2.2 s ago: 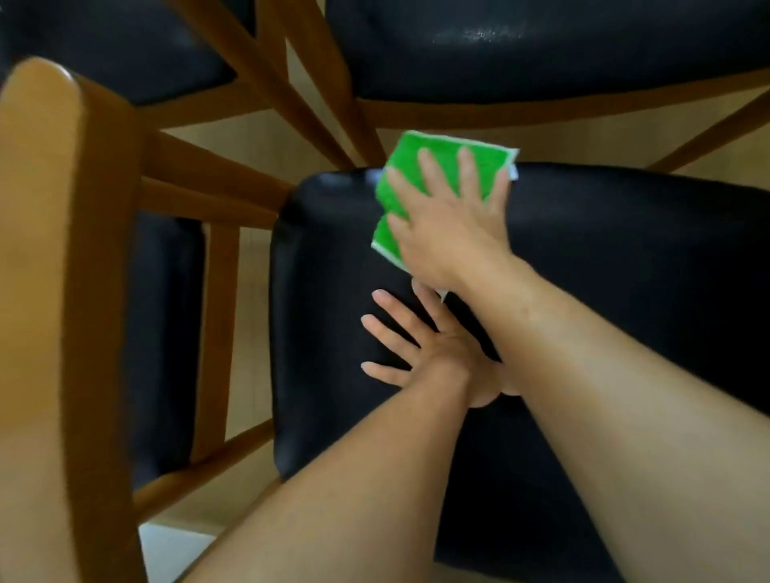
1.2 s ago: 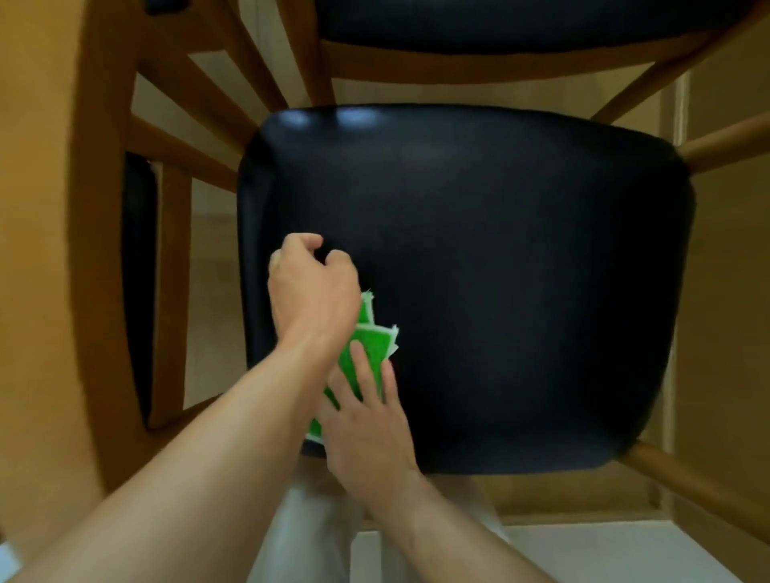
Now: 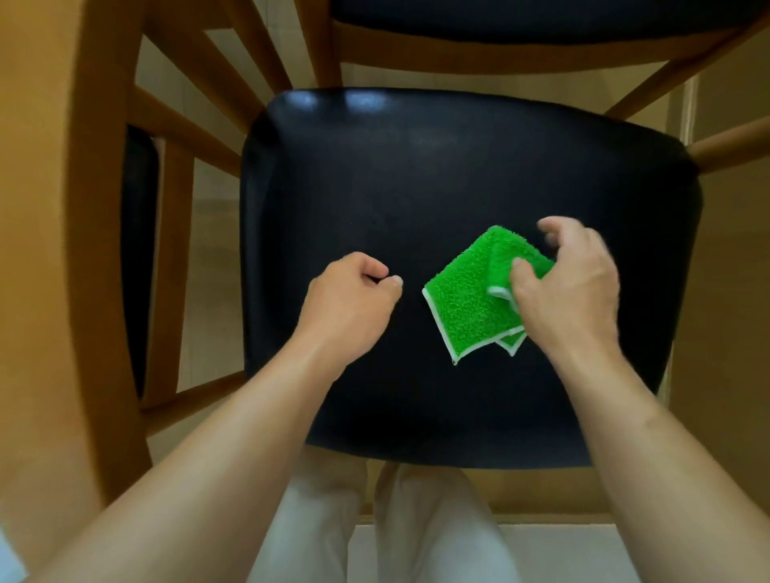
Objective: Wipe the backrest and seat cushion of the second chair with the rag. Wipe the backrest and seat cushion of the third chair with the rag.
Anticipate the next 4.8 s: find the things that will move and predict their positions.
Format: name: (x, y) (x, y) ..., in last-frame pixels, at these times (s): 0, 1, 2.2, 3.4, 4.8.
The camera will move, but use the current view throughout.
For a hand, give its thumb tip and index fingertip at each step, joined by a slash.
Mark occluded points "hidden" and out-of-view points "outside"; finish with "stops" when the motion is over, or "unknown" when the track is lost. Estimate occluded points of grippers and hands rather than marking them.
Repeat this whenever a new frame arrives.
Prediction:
green rag with white trim: (491, 292) (375, 205) (412, 404) outside hidden
left hand: (398, 269)/(393, 274) (259, 251)/(285, 258) (246, 266)/(285, 274) outside unknown
right hand: (524, 254)/(544, 221) (322, 201)/(346, 147) (417, 451)/(374, 411) outside unknown

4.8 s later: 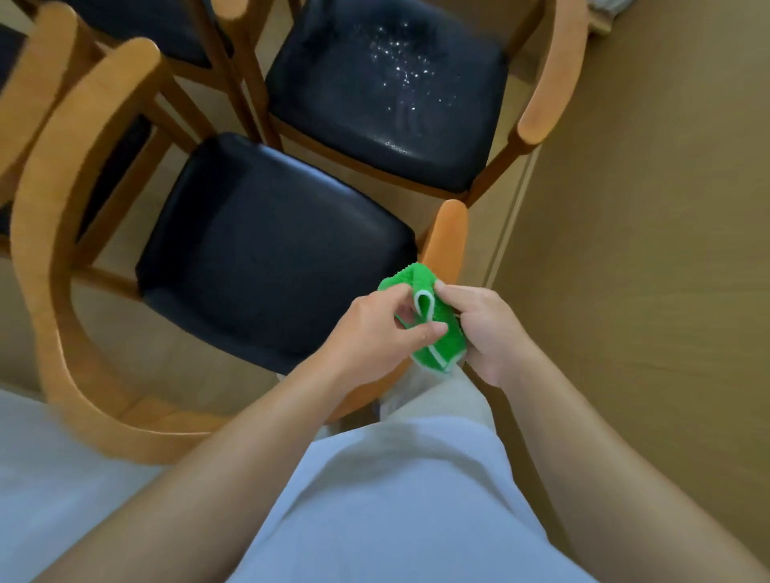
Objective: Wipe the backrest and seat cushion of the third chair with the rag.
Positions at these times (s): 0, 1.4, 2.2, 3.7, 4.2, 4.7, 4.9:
green rag with white trim: (425, 315) (481, 72) (456, 47) (417, 99) (367, 38) (429, 134) (413, 114)
left hand: (442, 322)/(430, 321) (488, 70)/(477, 60) (439, 77)/(442, 67) (361, 90)/(367, 94) (358, 99)/(375, 97) (328, 111)/(354, 106) (316, 132)/(348, 118)
right hand: (434, 288)/(412, 301) (468, 62)/(471, 70) (473, 28)/(485, 29) (421, 140)/(395, 122) (345, 50)/(337, 38) (441, 161)/(413, 158) (414, 139)/(387, 134)

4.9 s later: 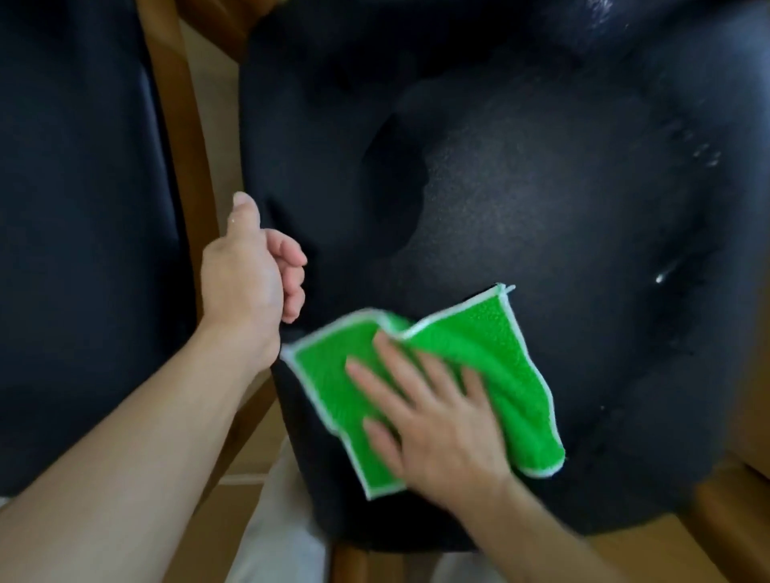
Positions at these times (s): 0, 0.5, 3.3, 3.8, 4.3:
green rag with white trim: (427, 391) (465, 194) (706, 96) (564, 399) (676, 190)
left hand: (237, 195)/(299, 264) (249, 201)/(302, 265) (253, 198)/(325, 217) unknown
right hand: (366, 417)/(350, 354) (355, 226)/(387, 145) (668, 70)/outside (463, 397)/(501, 335) (611, 164)/(678, 105)

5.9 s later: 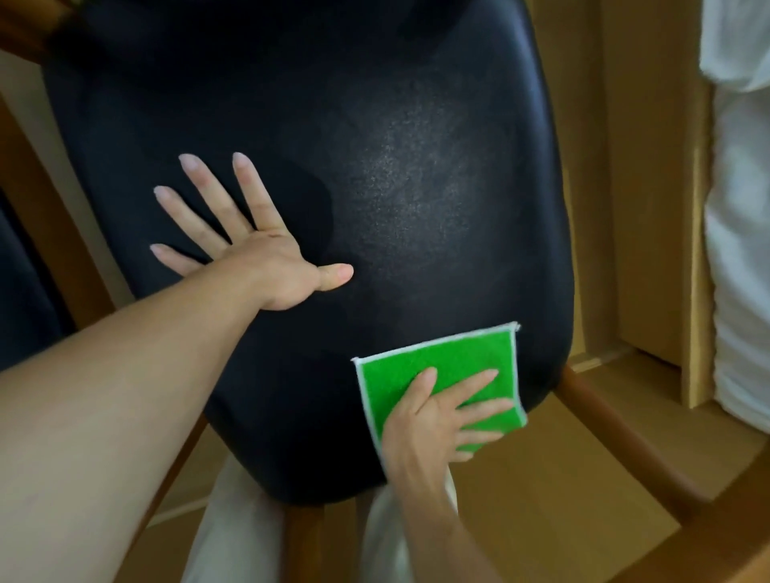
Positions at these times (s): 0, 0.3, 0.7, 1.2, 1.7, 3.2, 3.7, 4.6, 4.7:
green rag with white trim: hidden (524, 203) (469, 57) (462, 74) (231, 52) (382, 422) outside outside outside
left hand: (364, 269)/(231, 152) (363, 269)/(232, 154) (359, 277)/(229, 152) (359, 278)/(231, 156) (335, 267)/(220, 171) (383, 359)/(360, 376) (492, 542)/(495, 520) (746, 513)/(729, 468) outside

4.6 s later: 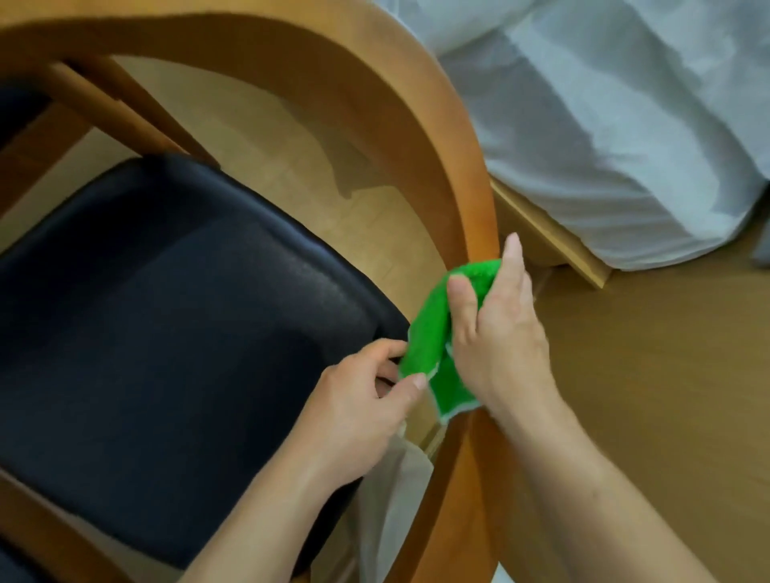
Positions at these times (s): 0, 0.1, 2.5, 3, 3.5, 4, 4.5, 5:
green rag with white trim: (451, 334) (454, 288) outside outside outside outside outside outside
left hand: (426, 368)/(427, 344) (443, 348)/(441, 312) (127, 30)/outside unknown
right hand: (452, 272)/(507, 223) (459, 214)/(496, 175) outside unknown

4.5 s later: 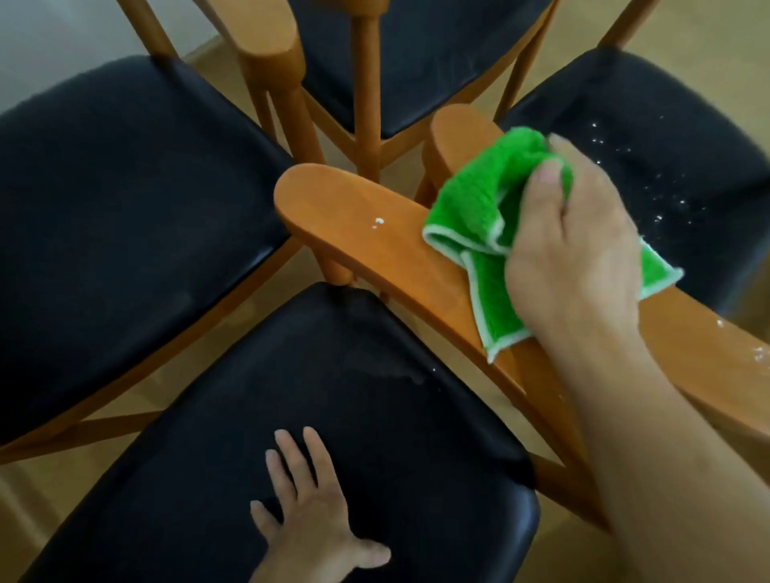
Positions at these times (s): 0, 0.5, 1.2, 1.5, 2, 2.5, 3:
green rag with white trim: (523, 240) (390, 205) (427, 220) (434, 231) (589, 292) (534, 329) (459, 517)
left hand: (390, 548)/(296, 429) (395, 528)/(292, 442) (394, 551)/(289, 452) (399, 551)/(283, 450) (389, 568)/(291, 448) (385, 566)/(297, 442) (386, 555)/(300, 436)
right hand: (555, 151)/(532, 145) (322, 181)/(334, 126) (338, 222)/(367, 151) (369, 239)/(382, 170) (548, 253)/(593, 194) (507, 337)/(493, 271) (481, 500)/(455, 434)

